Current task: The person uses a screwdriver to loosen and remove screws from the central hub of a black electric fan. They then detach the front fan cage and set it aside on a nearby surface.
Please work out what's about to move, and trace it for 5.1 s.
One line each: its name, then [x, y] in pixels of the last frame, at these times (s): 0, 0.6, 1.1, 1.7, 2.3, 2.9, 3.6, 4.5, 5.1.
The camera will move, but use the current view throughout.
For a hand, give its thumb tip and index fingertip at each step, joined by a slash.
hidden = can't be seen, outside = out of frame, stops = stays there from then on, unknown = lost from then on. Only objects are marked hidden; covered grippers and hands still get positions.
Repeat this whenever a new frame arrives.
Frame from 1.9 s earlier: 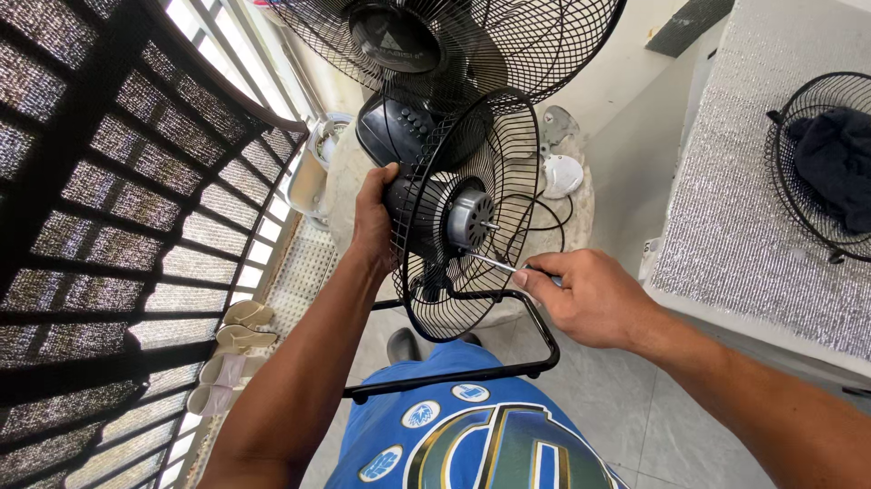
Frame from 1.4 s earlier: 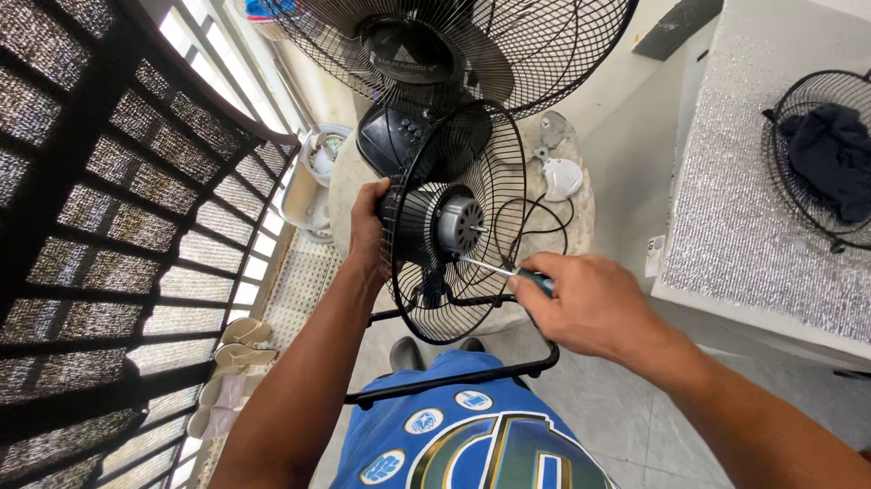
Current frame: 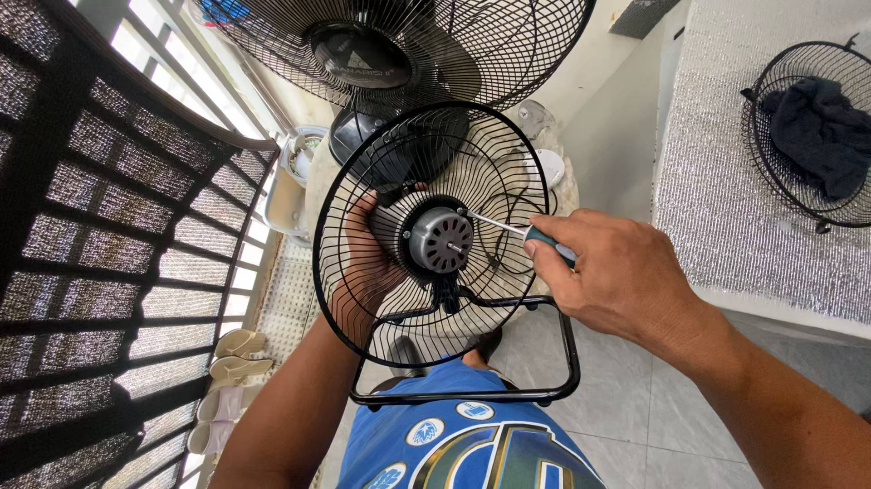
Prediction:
green-handled screwdriver: [529, 234] [524, 234] [523, 234] [524, 234] [526, 235] [525, 237] [527, 239] [536, 242] [514, 258]
left hand: [375, 192]/[417, 187] [372, 193]/[418, 188] [369, 192]/[416, 191] [356, 185]/[412, 188] [362, 183]/[414, 187] [361, 181]/[416, 189] [361, 179]/[416, 186] [378, 184]/[422, 189] [374, 179]/[419, 188]
right hand: [534, 250]/[537, 226] [532, 251]/[534, 229] [531, 251]/[531, 229] [531, 251]/[533, 227] [533, 251]/[539, 231] [528, 252]/[533, 228] [535, 258]/[536, 231] [534, 258]/[541, 253] [528, 281]/[520, 247]

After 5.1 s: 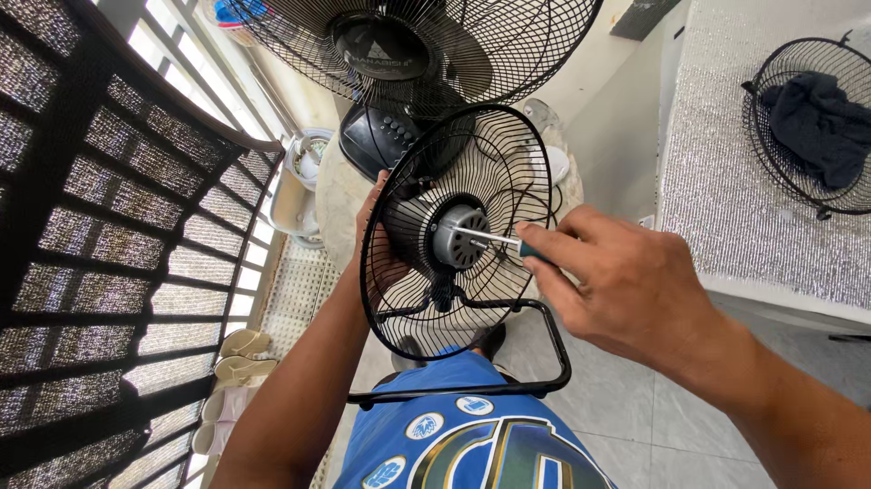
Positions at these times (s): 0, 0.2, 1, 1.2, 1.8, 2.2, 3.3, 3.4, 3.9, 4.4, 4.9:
green-handled screwdriver: [521, 244] [520, 248] [519, 253] [517, 252] [520, 258] [513, 247] [512, 277] stops
left hand: [380, 172]/[424, 181] [384, 170]/[434, 182] [388, 170]/[439, 185] [391, 170]/[439, 185] [399, 169]/[436, 183] [394, 174]/[430, 192] [378, 184]/[410, 189] [379, 184]/[408, 190] [375, 186]/[411, 187] [380, 179]/[411, 185] [382, 180]/[414, 189]
right hand: [536, 267]/[527, 234] [528, 265]/[524, 237] [521, 266]/[522, 259] [520, 264]/[521, 250] [518, 274]/[524, 261] [506, 263]/[514, 251] [512, 292]/[518, 277] [511, 293]/[517, 274] [513, 294]/[519, 278] [512, 294]/[516, 283] [508, 293]/[514, 289]

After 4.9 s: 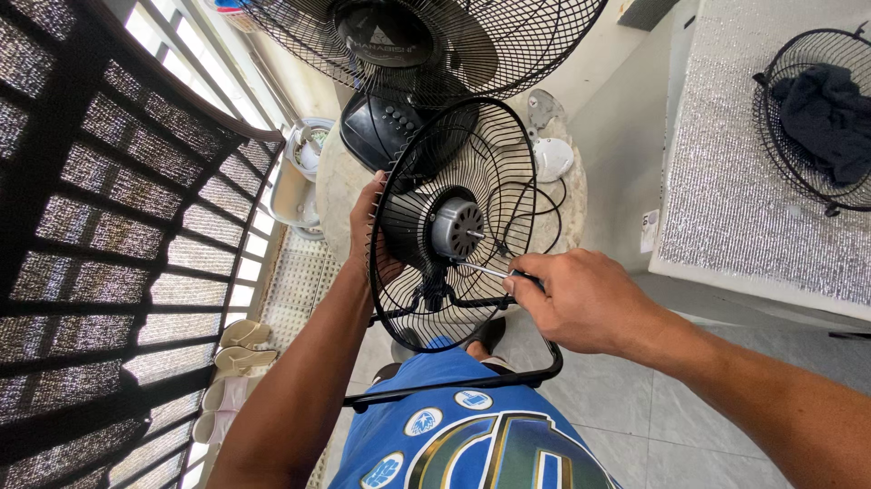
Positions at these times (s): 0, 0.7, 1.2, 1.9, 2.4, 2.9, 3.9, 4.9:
small black electric fan: [444, 225] [421, 229] [448, 242] [449, 251] [456, 240] [475, 219] [459, 196] [465, 193]
green-handled screwdriver: [509, 274] [596, 240] [555, 218] [551, 217] [560, 194] [567, 160] [522, 205] [522, 209]
three-bladed metal fan propeller: [533, 133] [533, 133] [533, 133] [533, 133] [533, 133] [533, 133] [533, 133] [528, 116]
left hand: [381, 172]/[413, 181] [359, 181]/[394, 185] [392, 183]/[428, 178] [400, 173]/[428, 184] [408, 147]/[433, 167] [422, 130]/[444, 152] [441, 125]/[434, 135] [510, 173]/[465, 139]
right hand: [507, 286]/[513, 283] [569, 251]/[592, 262] [536, 204]/[526, 197] [528, 209]/[525, 209] [532, 190]/[532, 186] [544, 158]/[545, 147] [528, 205]/[534, 188] [557, 150]/[574, 137]

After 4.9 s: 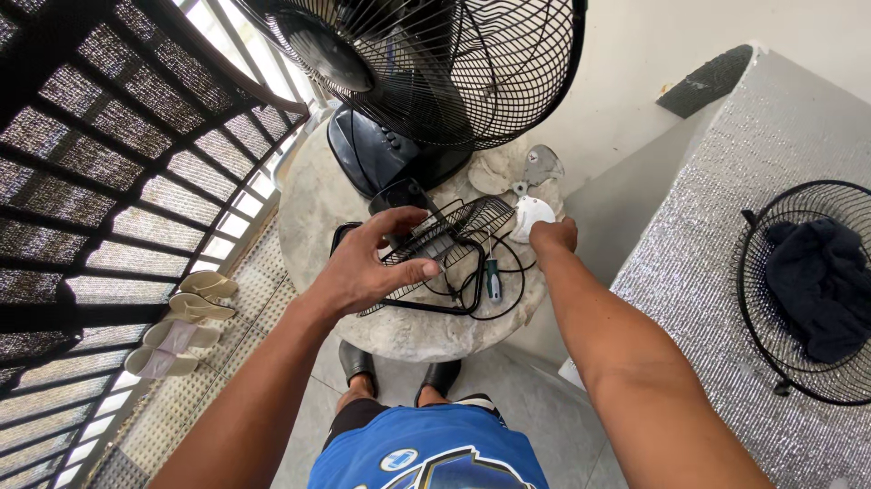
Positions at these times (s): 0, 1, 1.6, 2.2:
three-bladed metal fan propeller: [521, 187] [599, 190] [555, 292] [546, 348]
left hand: [436, 272]/[420, 212] [441, 256]/[424, 208] [485, 287]/[485, 264] [497, 349]/[493, 326]
right hand: [544, 228]/[566, 219] [624, 260]/[627, 253] [579, 310]/[579, 293] [524, 339]/[555, 315]

